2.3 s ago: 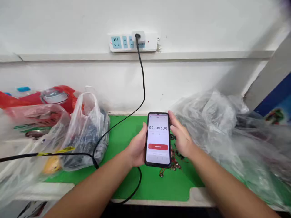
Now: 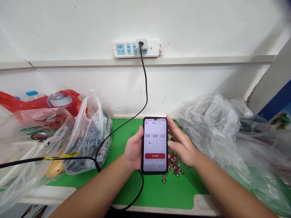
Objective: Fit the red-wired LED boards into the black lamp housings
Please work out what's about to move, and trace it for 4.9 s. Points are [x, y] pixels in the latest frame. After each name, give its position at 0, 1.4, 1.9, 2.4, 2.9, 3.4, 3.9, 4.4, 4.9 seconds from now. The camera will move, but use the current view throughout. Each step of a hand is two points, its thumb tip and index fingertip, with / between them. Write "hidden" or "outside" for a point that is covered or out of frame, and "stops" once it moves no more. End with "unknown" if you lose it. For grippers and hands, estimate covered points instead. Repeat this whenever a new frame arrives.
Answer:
right hand: [168, 142]/[169, 118] [164, 148]/[169, 118] [164, 149]/[168, 118] stops

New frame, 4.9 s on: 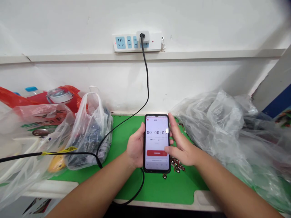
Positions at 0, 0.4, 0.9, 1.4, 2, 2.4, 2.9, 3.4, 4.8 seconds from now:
black smartphone: [157, 143] [157, 143] [157, 143] [157, 144] [157, 144] [157, 143] [157, 142] [153, 139] [152, 137]
left hand: [145, 123]/[168, 126] [145, 123]/[168, 126] [145, 123]/[169, 125] [145, 123]/[168, 127] [145, 123]/[168, 126] [146, 123]/[168, 125] [144, 123]/[167, 125] [141, 122]/[161, 121] [138, 120]/[156, 120]
right hand: [165, 148]/[171, 115] [165, 148]/[171, 115] [165, 149]/[171, 115] [165, 149]/[171, 115] [165, 149]/[171, 115] [165, 148]/[171, 115] [164, 149]/[171, 115] [160, 155]/[165, 117] [165, 143]/[162, 120]

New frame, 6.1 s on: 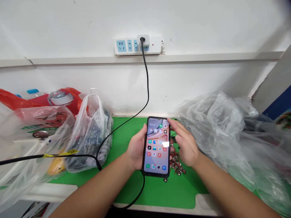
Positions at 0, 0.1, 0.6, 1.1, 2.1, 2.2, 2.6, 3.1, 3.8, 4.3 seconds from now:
black smartphone: [157, 147] [157, 148] [156, 143] [153, 139] [156, 142] [156, 142] [156, 145] [158, 148] [155, 142] [163, 167]
left hand: [148, 125]/[171, 132] [149, 125]/[172, 133] [145, 125]/[166, 128] [139, 122]/[159, 122] [143, 124]/[165, 127] [143, 124]/[165, 127] [144, 124]/[168, 129] [148, 125]/[172, 134] [147, 124]/[165, 129] [159, 137]/[179, 149]
right hand: [176, 136]/[168, 120] [178, 136]/[169, 120] [166, 144]/[172, 117] [156, 166]/[165, 122] [167, 141]/[179, 115] [169, 139]/[179, 116] [176, 134]/[179, 115] [178, 132]/[170, 120] [174, 131]/[176, 113] [194, 121]/[196, 110]

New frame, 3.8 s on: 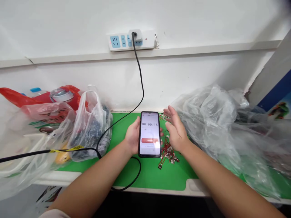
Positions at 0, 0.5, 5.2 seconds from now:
black smartphone: [150, 134] [154, 154] hidden
left hand: [142, 118]/[159, 122] [151, 128]/[169, 139] unknown
right hand: [167, 124]/[169, 107] [186, 114]/[189, 103] [171, 118]/[172, 109]

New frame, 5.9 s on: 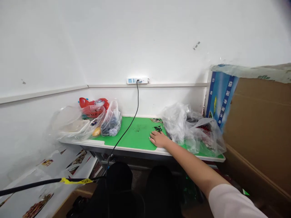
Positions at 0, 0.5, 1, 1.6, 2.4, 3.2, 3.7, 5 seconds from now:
right hand: [150, 139]/[150, 136] [149, 143]/[147, 137] [155, 141]/[152, 135] outside [192, 216]/outside outside outside/[231, 216] unknown

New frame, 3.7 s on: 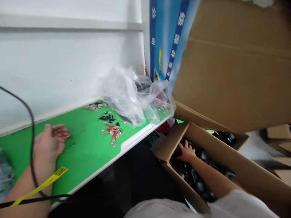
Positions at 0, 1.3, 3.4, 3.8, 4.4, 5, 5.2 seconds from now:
black lamp housing: hidden hidden [94, 125] [26, 125] [61, 151] [53, 141] [52, 140]
left hand: [51, 125]/[63, 127] [47, 129]/[56, 130] unknown

